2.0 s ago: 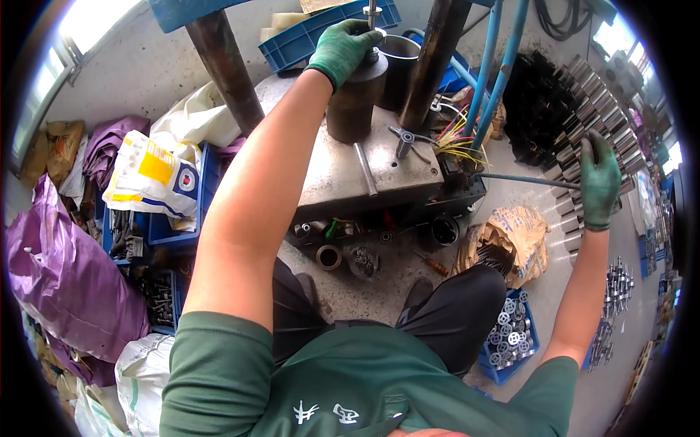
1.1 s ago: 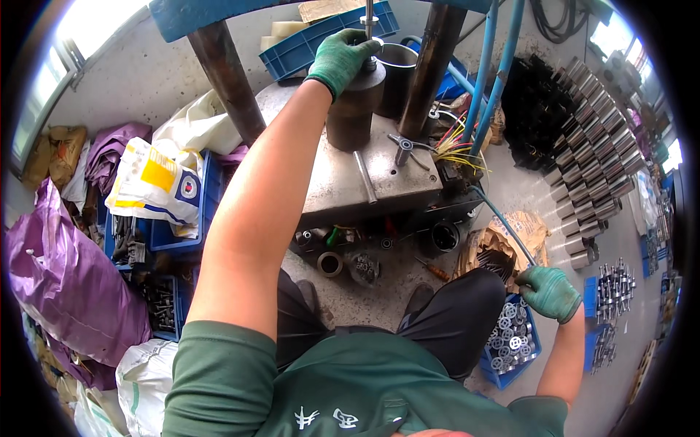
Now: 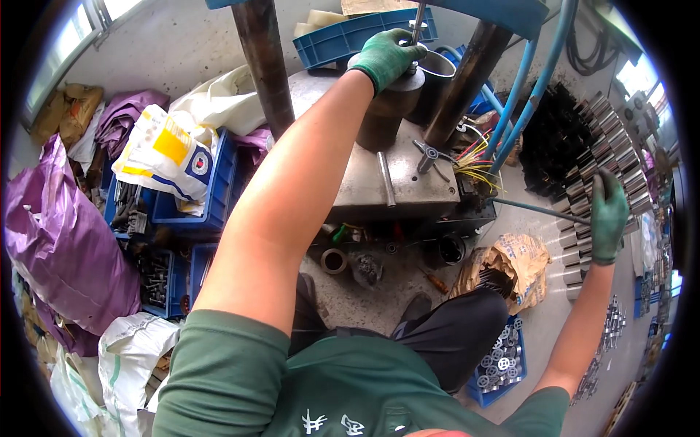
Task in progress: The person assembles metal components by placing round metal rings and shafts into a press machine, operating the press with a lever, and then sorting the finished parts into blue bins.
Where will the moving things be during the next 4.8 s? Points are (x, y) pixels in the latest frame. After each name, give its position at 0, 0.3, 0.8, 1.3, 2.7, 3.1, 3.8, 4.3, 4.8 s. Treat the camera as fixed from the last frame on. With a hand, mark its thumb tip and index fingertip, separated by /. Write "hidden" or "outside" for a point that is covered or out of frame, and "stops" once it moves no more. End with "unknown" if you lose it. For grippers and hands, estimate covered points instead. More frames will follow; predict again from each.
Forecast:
blue press lever with ball knob: (544, 211) (545, 197) (541, 224) (542, 250) stops
steel shaft with metal rotor: (416, 37) (417, 36) (439, 107) (418, 287) hidden hidden hidden hidden hidden
steel shaft with metal rotor: hidden hidden (288, 153) (288, 153) (288, 153) (288, 153) (303, 142) (307, 154) (333, 152)
left hand: (427, 53)/(418, 48) (430, 56)/(417, 40) (442, 131)/(447, 93) (415, 262)/(444, 249) (244, 131)/(258, 130) (239, 135)/(247, 138) (290, 149)/(290, 143) (297, 131)/(296, 137) (344, 140)/(339, 136)
right hand: (598, 177)/(601, 168) (594, 144)/(599, 141) (580, 210)/(586, 203) (448, 255)/(414, 250) outside (475, 378)/(475, 381) (437, 166)/(441, 152) (431, 164)/(434, 152) (442, 131)/(444, 122)

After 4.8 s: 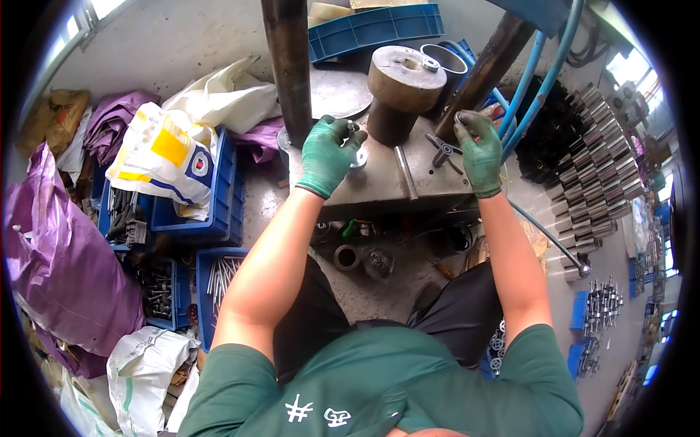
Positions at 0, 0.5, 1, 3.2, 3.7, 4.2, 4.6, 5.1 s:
blue press lever with ball knob: (547, 235) (547, 235) (547, 235) (536, 224) (525, 238) (529, 232) (527, 228) (550, 193)
steel shaft with metal rotor: (355, 147) (360, 143) (357, 147) (432, 34) (430, 36) (428, 37) (433, 38) (436, 36)
small metal ring: (460, 118) (427, 63) (427, 62) hidden hidden hidden hidden hidden
left hand: (363, 136)/(357, 131) (370, 142)/(357, 148) (364, 164)/(354, 150) (437, 50)/(429, 25) (435, 52)/(425, 27) (435, 50)/(425, 25) (441, 50)/(431, 33) (445, 46)/(434, 37)
right hand: (458, 126)/(460, 118) (425, 64)/(429, 56) (449, 108)/(453, 104) (551, 265)/(549, 247) (533, 297)/(531, 293) (546, 278)/(540, 267) (552, 265)/(550, 251) (597, 159)/(599, 150)

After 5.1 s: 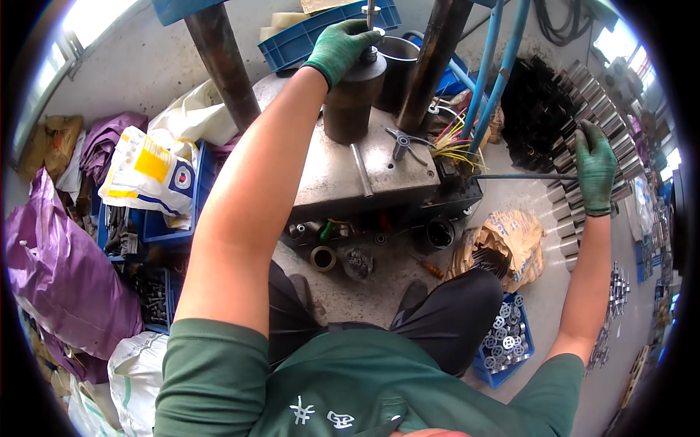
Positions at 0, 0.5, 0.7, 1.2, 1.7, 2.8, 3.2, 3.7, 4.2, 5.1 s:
blue press lever with ball knob: (530, 177) (504, 224) (504, 222) (505, 223) (505, 220) (505, 218) (505, 216) (533, 173) (529, 183) (530, 222)
steel shaft with metal rotor: (371, 26) (369, 26) (369, 27) (371, 25) (371, 27) (372, 28) (371, 28) (369, 27) (373, 33) (372, 257)
left hand: (384, 34)/(377, 28) (386, 37)/(374, 30) (386, 37)/(374, 30) (384, 37)/(373, 30) (384, 36)/(374, 32) (385, 38)/(373, 33) (385, 38)/(374, 34) (384, 38)/(375, 32) (381, 55)/(375, 28) (357, 237)/(373, 223)
right hand: (579, 133)/(581, 123) (522, 288)/(518, 278) (524, 283)/(519, 273) (524, 284)/(520, 276) (527, 280)/(520, 272) (529, 277)/(521, 267) (538, 263)/(532, 250) (578, 119)/(581, 112) (576, 144)/(579, 139) (388, 224)/(367, 242)

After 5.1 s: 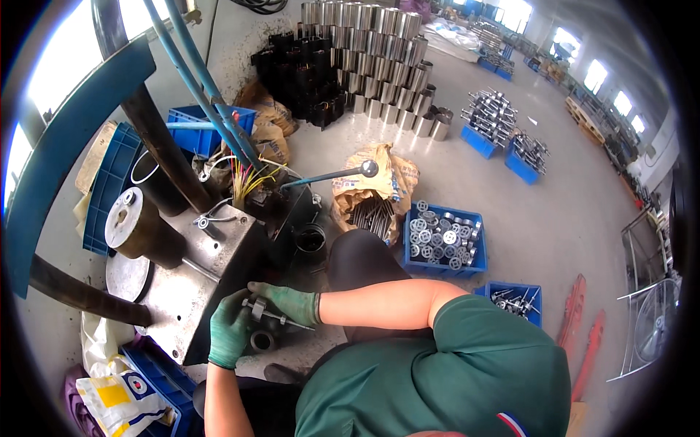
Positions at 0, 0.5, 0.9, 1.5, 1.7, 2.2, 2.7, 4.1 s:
steel shaft with metal rotor: (268, 314) (246, 302) (253, 310) (337, 223) (424, 234) hidden hidden hidden
left hand: (246, 312)/(245, 293) (249, 300)/(241, 294) (247, 310)/(241, 299) (219, 301)/(218, 290) (243, 312)/(244, 302) (258, 328)/(261, 318) (238, 312)/(236, 308) outside
right hand: (251, 284)/(253, 309) (263, 279)/(257, 269) (265, 318)/(256, 306) (345, 249)/(335, 211) (422, 243)/(422, 222) (521, 317)/(521, 324) (482, 265)/(488, 252) (296, 242)/(295, 242)

